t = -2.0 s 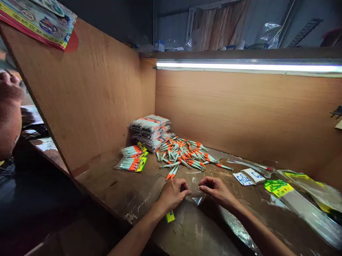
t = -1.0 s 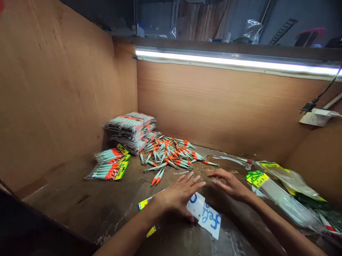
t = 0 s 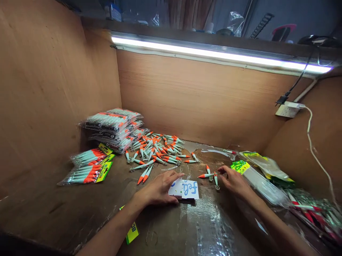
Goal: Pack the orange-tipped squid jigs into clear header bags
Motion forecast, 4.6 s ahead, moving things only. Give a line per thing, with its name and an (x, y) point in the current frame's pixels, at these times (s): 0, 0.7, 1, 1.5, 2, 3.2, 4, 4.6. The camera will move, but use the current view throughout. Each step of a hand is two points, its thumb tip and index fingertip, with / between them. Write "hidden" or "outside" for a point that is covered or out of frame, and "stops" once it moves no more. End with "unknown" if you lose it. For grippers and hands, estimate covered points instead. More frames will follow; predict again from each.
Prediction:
white card sleeve with blue lettering: (183, 188) (186, 186) (188, 184) (194, 190) (197, 195) (193, 190) (192, 190) (189, 193)
orange-tipped squid jig: (207, 176) (217, 158) (207, 176) (201, 188) (193, 203) (193, 199) (192, 197) (191, 203)
orange-tipped squid jig: (208, 171) (208, 171) (208, 171) (208, 171) (211, 174) (194, 194) (191, 193) (191, 197)
orange-tipped squid jig: (216, 181) (216, 181) (216, 181) (216, 181) (216, 181) (216, 181) (201, 184) (190, 191)
left hand: (177, 205)/(186, 175) (179, 201)/(184, 171) (179, 198)/(185, 169) (189, 205)/(196, 178) (184, 207)/(194, 178) (183, 205)/(191, 175) (183, 205)/(189, 174) (182, 211)/(189, 175)
right hand: (220, 175)/(217, 172) (223, 161)/(223, 158) (216, 180)/(213, 176) (194, 196)/(194, 197) (208, 166)/(210, 163) (203, 184)/(201, 184) (207, 183)/(203, 180) (195, 167)/(194, 168)

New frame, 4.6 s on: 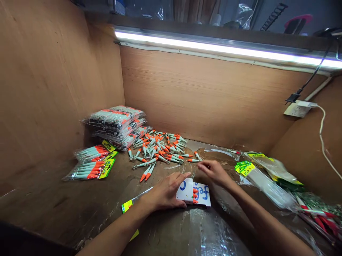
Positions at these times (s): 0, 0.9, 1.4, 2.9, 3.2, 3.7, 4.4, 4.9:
clear bag with yellow-green header: (140, 197) (140, 197) (140, 197) (140, 197) (140, 197) (140, 197) (140, 197) (158, 200)
white card sleeve with blue lettering: (192, 192) (194, 195) (193, 194) (195, 188) (197, 194) (198, 199) (201, 199) (215, 197)
orange-tipped squid jig: (194, 202) (196, 205) (198, 205) (200, 199) (206, 206) (208, 211) (209, 211) (210, 201)
orange-tipped squid jig: (194, 196) (197, 199) (198, 199) (201, 194) (207, 201) (208, 206) (210, 206) (211, 196)
orange-tipped squid jig: (194, 191) (197, 190) (203, 192) (207, 186) (213, 194) (215, 198) (221, 200) (220, 191)
orange-tipped squid jig: (193, 161) (217, 169) (198, 187) (201, 183) hidden hidden hidden hidden
orange-tipped squid jig: (197, 155) (197, 155) (197, 155) (211, 179) (204, 189) hidden hidden hidden
left hand: (185, 210)/(192, 174) (186, 213)/(193, 176) (188, 212)/(195, 176) (184, 202)/(191, 170) (189, 210)/(196, 175) (193, 216)/(199, 188) (192, 217)/(200, 187) (162, 197)/(158, 182)
right hand: (199, 165)/(197, 167) (222, 167)/(224, 166) (203, 189)/(201, 189) (220, 181)/(217, 178) (209, 186)/(206, 185) (207, 191)/(203, 191) (213, 198)/(207, 180) (219, 208)/(205, 192)

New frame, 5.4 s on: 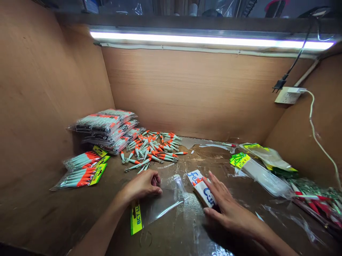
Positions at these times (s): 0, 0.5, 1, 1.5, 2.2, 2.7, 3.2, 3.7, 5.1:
clear bag with yellow-green header: (159, 203) (162, 198) (162, 202) (162, 203) (167, 204) (159, 202) (162, 210) (168, 211) (182, 180)
white card sleeve with blue lettering: (202, 188) (208, 178) (200, 199) (200, 203) (198, 200) (200, 204) (198, 207) (193, 208) (183, 156)
orange-tipped squid jig: (203, 190) (203, 183) (199, 208) (202, 214) (196, 209) hidden hidden hidden hidden
orange-tipped squid jig: (204, 185) (205, 178) (198, 202) (201, 208) (196, 203) hidden hidden hidden hidden
orange-tipped squid jig: (205, 181) (206, 174) (197, 197) (199, 203) (195, 199) hidden hidden hidden hidden
left hand: (162, 189)/(160, 184) (164, 177)/(162, 185) (169, 186)/(169, 189) (171, 189)/(173, 191) (173, 193)/(177, 187) (194, 226)/(188, 201) (193, 214)/(196, 215) outside/(197, 216) (199, 179)/(190, 156)
right hand: (207, 209)/(203, 180) (220, 193)/(214, 168) (223, 211)/(200, 181) (226, 215)/(201, 183) (217, 215)/(200, 182) (211, 223)/(198, 184) (210, 227)/(195, 189) (210, 229)/(196, 202) (221, 198)/(231, 168)

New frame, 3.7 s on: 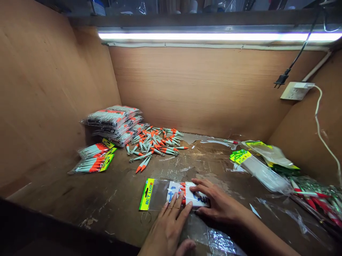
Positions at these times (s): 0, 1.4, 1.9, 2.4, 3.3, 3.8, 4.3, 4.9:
clear bag with yellow-green header: (166, 196) (177, 167) (156, 155) (165, 163) (173, 190) (175, 191) (182, 178) (181, 178)
white card sleeve with blue lettering: (188, 194) (177, 146) (144, 138) (157, 142) (184, 139) (206, 151) stops
left hand: (189, 241)/(191, 201) (192, 167)/(186, 147) (166, 152)/(165, 140) (162, 156)/(172, 141) (159, 146)/(186, 152) (163, 146)/(185, 150) (188, 174)/(189, 168) (187, 171)/(184, 172)
right hand: (202, 213)/(192, 190) (212, 186)/(223, 159) (205, 183)/(208, 161) (205, 183)/(204, 162) (200, 131)/(202, 123) (180, 159)/(180, 161) (192, 151)/(190, 145) (195, 156)/(184, 159)

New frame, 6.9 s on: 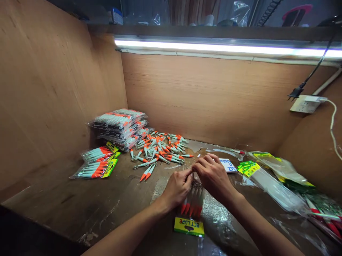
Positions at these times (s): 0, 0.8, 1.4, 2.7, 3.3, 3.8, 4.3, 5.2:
clear bag with yellow-green header: (191, 205) (195, 197) (197, 210) (192, 225) (191, 225) (194, 236) (95, 164) (90, 172)
white card sleeve with blue lettering: (226, 166) (226, 166) (226, 166) (226, 166) (226, 166) (226, 166) (226, 166) (191, 187)
left hand: (196, 175)/(198, 181) (189, 167)/(195, 168) (198, 180)/(200, 179) (196, 208)/(199, 196) (185, 231)/(197, 203) (199, 222)/(195, 201) (105, 157)/(100, 149) (185, 203)/(183, 178)
right hand: (195, 170)/(193, 173) (266, 152)/(267, 158) (207, 183)/(206, 186) (208, 198)/(201, 198) (220, 222)/(206, 215) (227, 208)/(216, 201) (225, 190)/(219, 177) (168, 150)/(170, 153)

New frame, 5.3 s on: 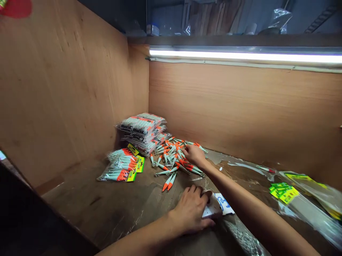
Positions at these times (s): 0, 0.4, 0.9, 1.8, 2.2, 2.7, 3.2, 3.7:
white card sleeve with blue lettering: (217, 205) (218, 208) (212, 195) (212, 201) (212, 198) (208, 195) (214, 201) (215, 204)
orange-tipped squid jig: hidden (181, 148) (225, 194) (216, 206) (215, 202) (218, 208) (217, 212) (216, 214)
orange-tipped squid jig: hidden hidden (210, 167) (208, 167) (225, 180) (219, 203) (218, 207) (215, 208)
left hand: (216, 227)/(211, 193) (212, 224)/(213, 194) (207, 211)/(207, 180) (206, 217)/(212, 183) (204, 215)/(207, 178) (205, 211)/(212, 177) (206, 216)/(214, 182) (205, 220)/(213, 187)
right hand: (183, 150)/(186, 154) (179, 148)/(183, 148) (234, 196)/(229, 193) (212, 166)/(211, 165) (231, 184)/(230, 186) (217, 201)/(218, 206) (194, 153)/(195, 157) (184, 156)/(187, 157)

